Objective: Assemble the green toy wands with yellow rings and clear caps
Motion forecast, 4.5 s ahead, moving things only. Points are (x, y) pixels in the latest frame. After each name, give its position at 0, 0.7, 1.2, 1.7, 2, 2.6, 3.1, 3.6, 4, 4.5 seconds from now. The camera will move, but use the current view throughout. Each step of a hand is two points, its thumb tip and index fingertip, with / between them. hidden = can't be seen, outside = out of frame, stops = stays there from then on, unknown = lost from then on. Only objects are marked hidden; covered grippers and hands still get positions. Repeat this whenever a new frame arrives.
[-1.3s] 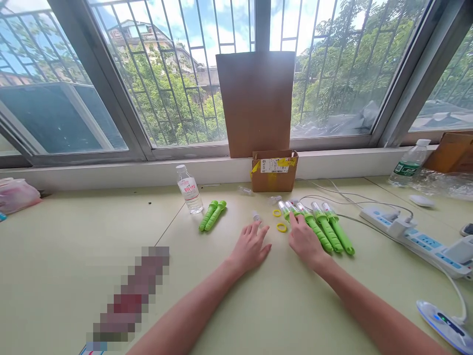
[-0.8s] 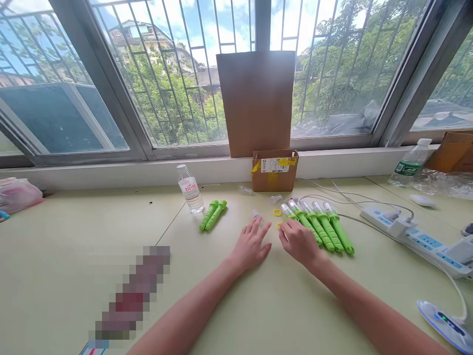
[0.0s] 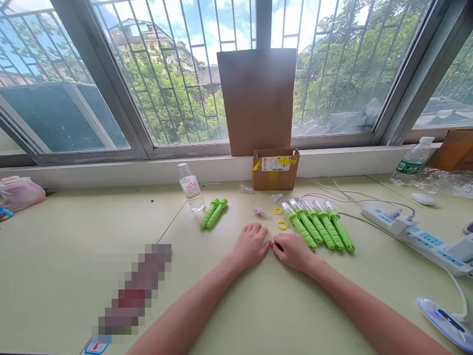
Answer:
green toy wand handle: (217, 214) (217, 214) (217, 214) (217, 214) (217, 214) (217, 212) (234, 218) (253, 232) (259, 236) (261, 237)
left hand: (269, 242)/(268, 237) (269, 242)/(268, 236) (270, 242)/(268, 236) (269, 242)/(268, 236) (270, 243)/(268, 236) (239, 219)/(230, 210) (237, 221)/(237, 215) (255, 236)/(257, 229) (261, 241)/(262, 234) (263, 242)/(263, 236)
right hand: (274, 242)/(280, 251) (274, 242)/(279, 250) (282, 234)/(278, 231) (281, 233)/(281, 236) (282, 231)/(283, 237) (278, 233)/(281, 236) (282, 234)/(279, 231) (283, 235)/(274, 227) (284, 225)/(280, 224) (279, 232)/(275, 225)

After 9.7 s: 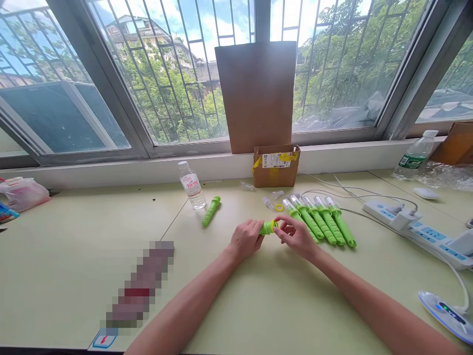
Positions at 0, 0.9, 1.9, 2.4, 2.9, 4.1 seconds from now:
right hand: (275, 230)/(274, 223) (276, 232)/(276, 225) (274, 232)/(278, 227) stops

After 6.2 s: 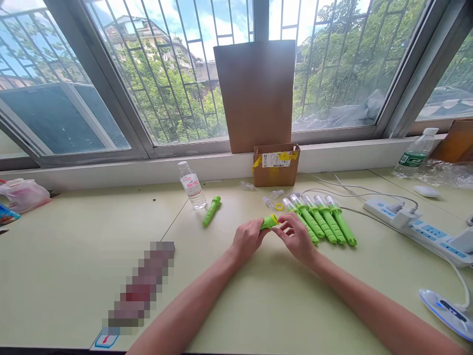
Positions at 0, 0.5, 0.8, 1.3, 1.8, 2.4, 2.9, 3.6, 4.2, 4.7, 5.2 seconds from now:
right hand: (275, 227)/(277, 224) (277, 226)/(277, 222) (280, 223)/(281, 222) (282, 221)/(286, 220) (280, 222)/(286, 220) (280, 222)/(287, 224) (280, 223)/(285, 223) (276, 227)/(283, 223) stops

